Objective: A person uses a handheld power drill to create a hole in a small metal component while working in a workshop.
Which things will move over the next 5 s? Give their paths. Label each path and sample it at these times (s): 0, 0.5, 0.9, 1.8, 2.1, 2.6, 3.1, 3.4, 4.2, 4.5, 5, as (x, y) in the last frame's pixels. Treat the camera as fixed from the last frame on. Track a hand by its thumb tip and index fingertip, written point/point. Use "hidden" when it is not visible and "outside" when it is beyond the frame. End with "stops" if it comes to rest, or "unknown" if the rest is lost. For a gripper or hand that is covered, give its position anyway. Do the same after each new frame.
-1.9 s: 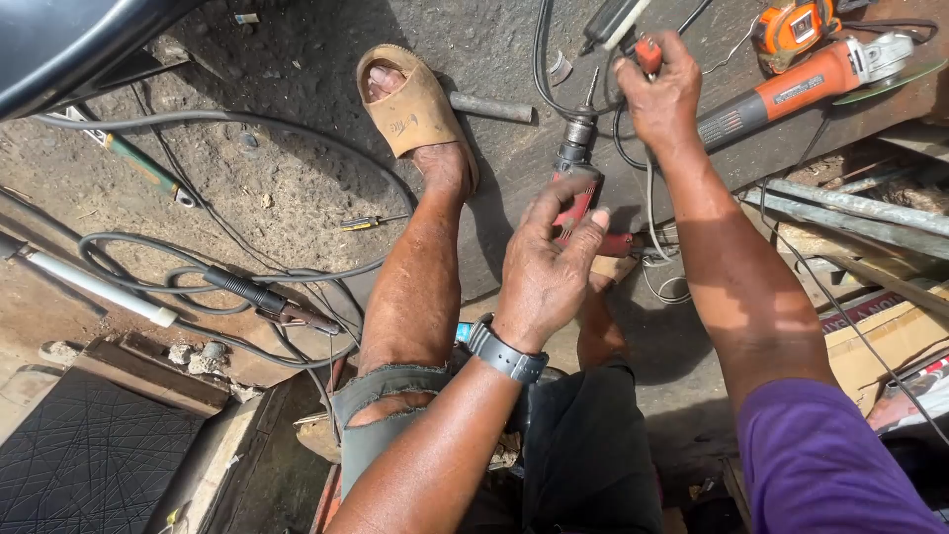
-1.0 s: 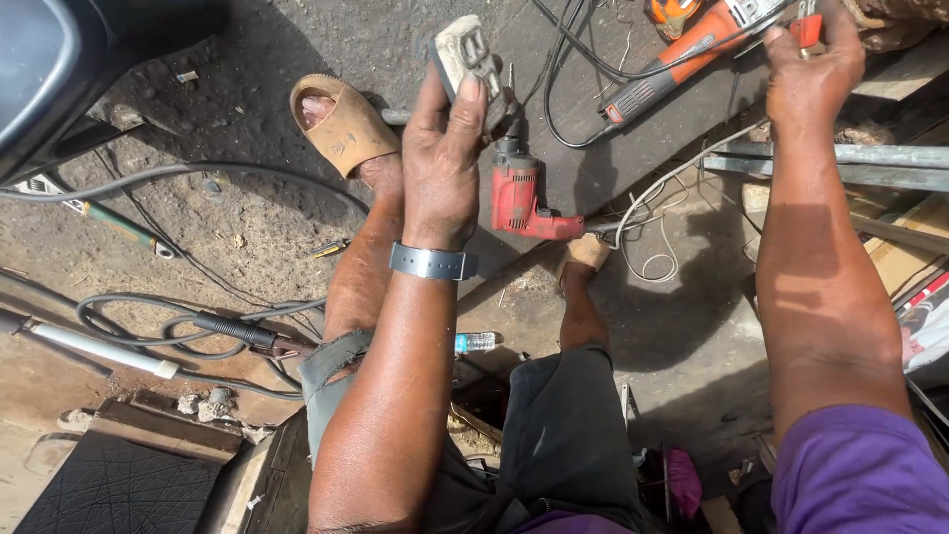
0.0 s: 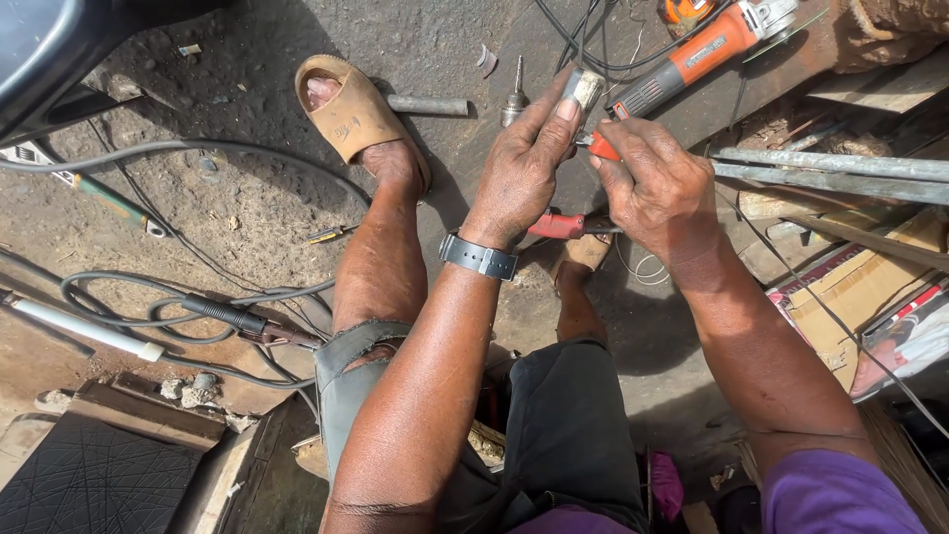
red power drill: (546, 220) (546, 220) (546, 220) (559, 220) (844, 297) hidden hidden hidden hidden hidden hidden
red-orange electrical plug: (603, 145) hidden hidden (641, 9) stops
white extension socket block: (581, 98) (593, 91) (604, 61) outside stops
left hand: (571, 107)/(578, 71) (595, 121)/(577, 65) (468, 107)/(454, 83) (264, 123)/(259, 96) (212, 272)/(217, 225) unknown
right hand: (598, 151)/(604, 125) (626, 139)/(607, 124) (565, 172)/(585, 120) (572, 317)/(586, 275) (714, 466)/(719, 432) unknown

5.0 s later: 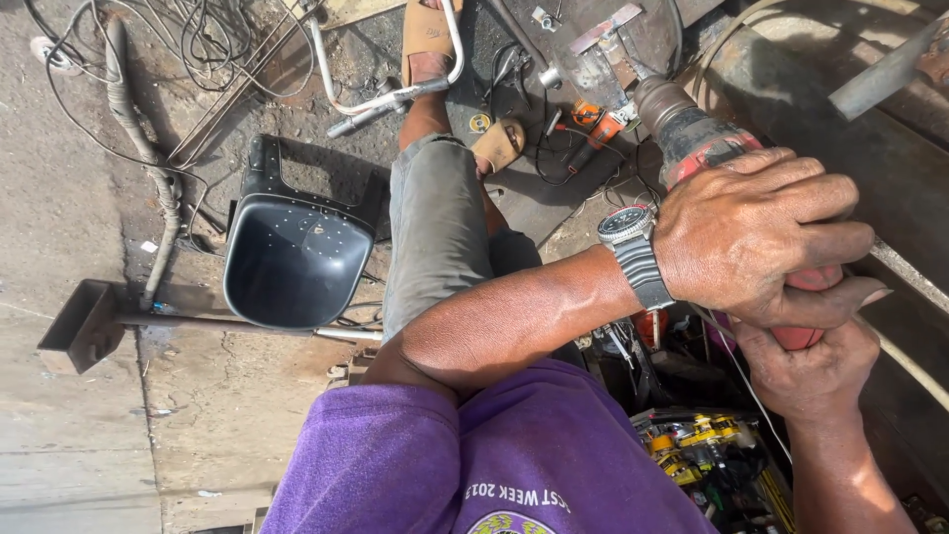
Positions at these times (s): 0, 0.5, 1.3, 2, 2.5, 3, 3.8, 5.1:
red power drill: (728, 175) (723, 162) (714, 154) (720, 149) (722, 142) (719, 143) (718, 147) (721, 164)
left hand: (882, 289)/(833, 248) (883, 271)/(835, 229) (871, 262)/(826, 219) (878, 246)/(827, 211) (889, 243)/(851, 197) (887, 233)/(845, 200) (885, 236)/(837, 205) (874, 265)/(827, 236)
right hand: (740, 302)/(781, 293) (735, 298)/(772, 272) (728, 289)/(765, 270) (737, 286)/(771, 286) (755, 280)/(782, 290) (742, 279)/(781, 274) (740, 282)/(779, 278) (732, 298)/(776, 314)

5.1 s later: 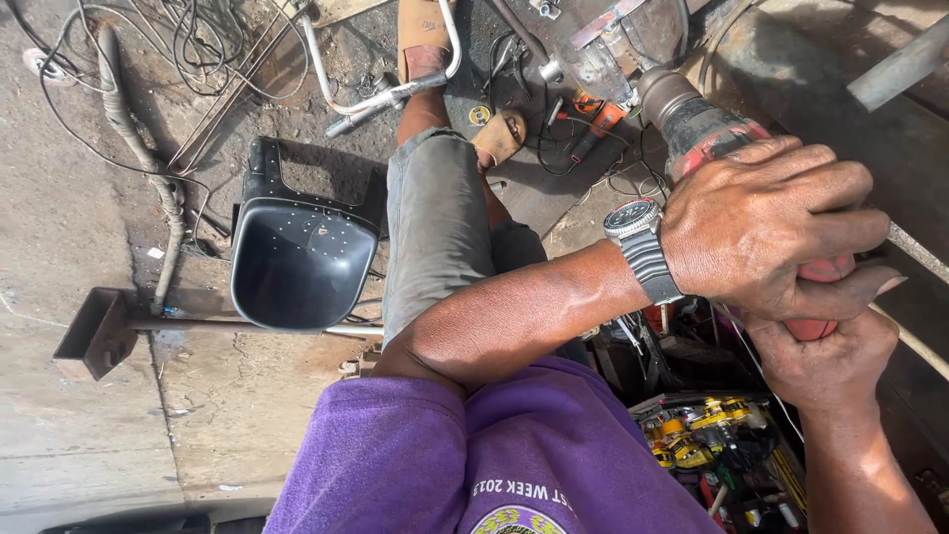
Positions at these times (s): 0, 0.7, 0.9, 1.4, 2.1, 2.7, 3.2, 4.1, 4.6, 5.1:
red power drill: (733, 160) (725, 146) (724, 149) (726, 145) (728, 144) (724, 141) (723, 142) (721, 134) (714, 137) (694, 147)
left hand: (897, 270)/(847, 239) (889, 261)/(845, 216) (889, 262)/(840, 220) (889, 262)/(843, 219) (895, 261)/(845, 221) (886, 258)/(846, 206) (882, 262)/(838, 212) (878, 246)/(844, 202) (855, 244)/(822, 209) (800, 288)/(787, 234)
right hand: (745, 294)/(791, 309) (740, 279)/(781, 270) (736, 280)/(785, 269) (741, 281)/(788, 278) (742, 279)/(790, 269) (738, 279)/(780, 276) (740, 283)/(786, 319) (758, 279)/(792, 277) (750, 277)/(798, 323) (724, 277)/(757, 307)

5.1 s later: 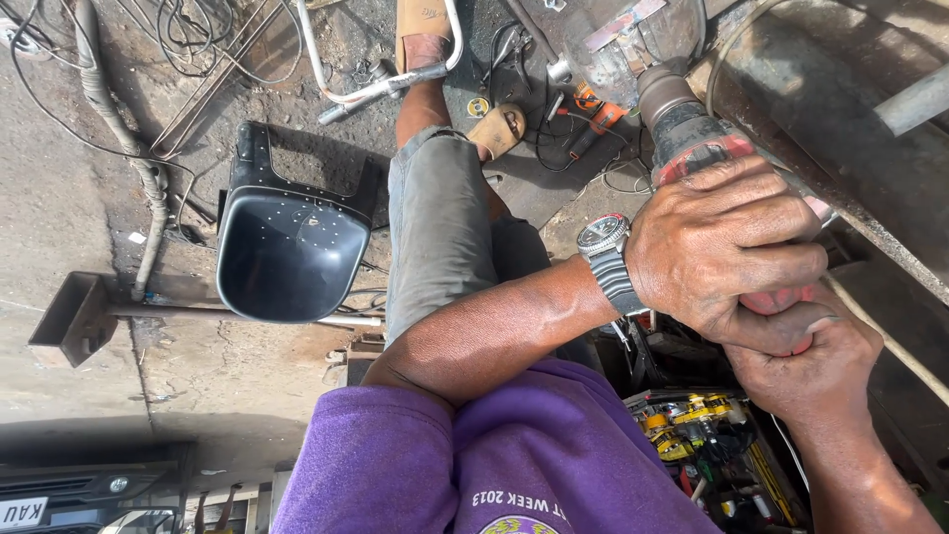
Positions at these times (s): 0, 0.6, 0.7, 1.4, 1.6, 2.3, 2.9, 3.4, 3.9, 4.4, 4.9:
left hand: (821, 324)/(810, 266) (828, 321)/(813, 265) (828, 319)/(818, 263) (853, 311)/(826, 258) (850, 304)/(828, 256) (859, 299)/(831, 253) (861, 302)/(832, 250) (859, 305)/(831, 253) (841, 309)/(817, 260) (828, 318)/(812, 265) (821, 319)/(797, 268)
right hand: (732, 297)/(764, 329) (738, 299)/(767, 323) (738, 299)/(767, 323) (747, 301)/(780, 318) (745, 303)/(783, 328) (750, 296)/(791, 322) (749, 297)/(789, 326) (756, 294)/(795, 328) (742, 301)/(770, 311) (740, 296)/(759, 302) (742, 296)/(762, 319)

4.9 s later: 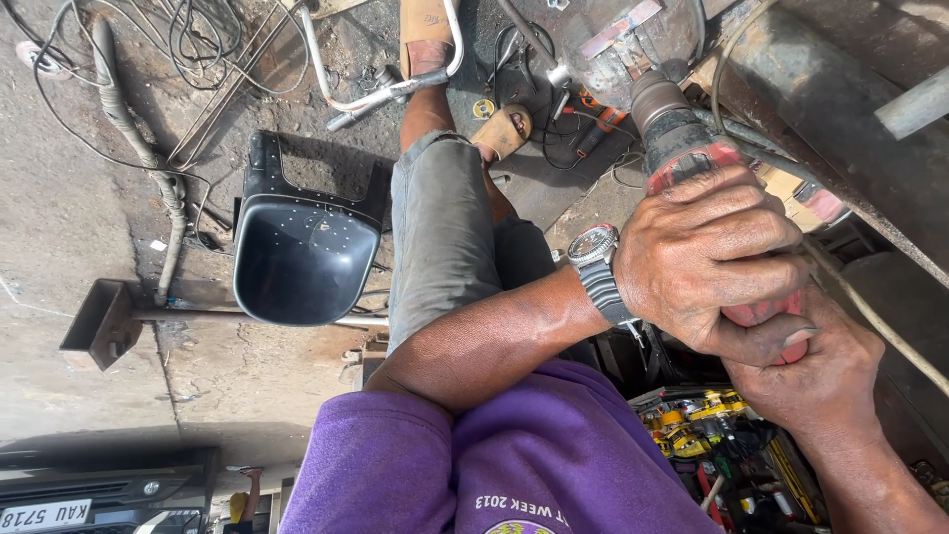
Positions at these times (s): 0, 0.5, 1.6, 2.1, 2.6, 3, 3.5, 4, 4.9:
red power drill: (700, 175) (704, 173) (776, 283) (684, 287) (686, 285) (738, 283) (761, 233) (758, 205) (756, 200)
left hand: (809, 336)/(788, 282) (823, 330)/(791, 281) (694, 299)/(707, 252) unknown
right hand: (743, 302)/(764, 326) (741, 302)/(759, 313) (746, 345)/(756, 320) (670, 346)/(673, 350) (679, 342)/(677, 349) (717, 318)/(726, 322) (756, 309)/(796, 273) (768, 300)/(795, 250) (766, 308)/(761, 269)

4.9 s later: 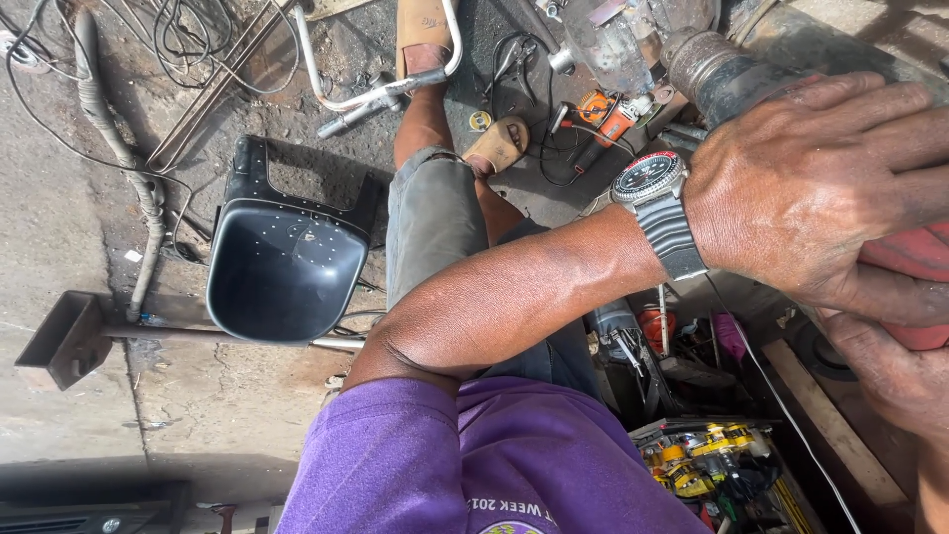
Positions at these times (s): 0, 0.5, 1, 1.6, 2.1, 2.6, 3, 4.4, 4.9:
red power drill: (816, 166) (809, 167) (789, 148) (797, 135) (789, 130) (762, 126) (791, 156) (795, 141) (797, 147)
left hand: outside/(933, 199) (944, 307)/(939, 191) (925, 320)/(921, 189) (932, 310)/(926, 178) (937, 300)/(922, 168) (913, 268)/(890, 152) outside/(920, 200) outside/(945, 197) outside
right hand: (818, 307)/(812, 260) (847, 291)/(836, 279) (797, 292)/(795, 243) (810, 288)/(830, 248) (834, 299)/(825, 241) (809, 276)/(834, 257) (819, 294)/(819, 272) unknown

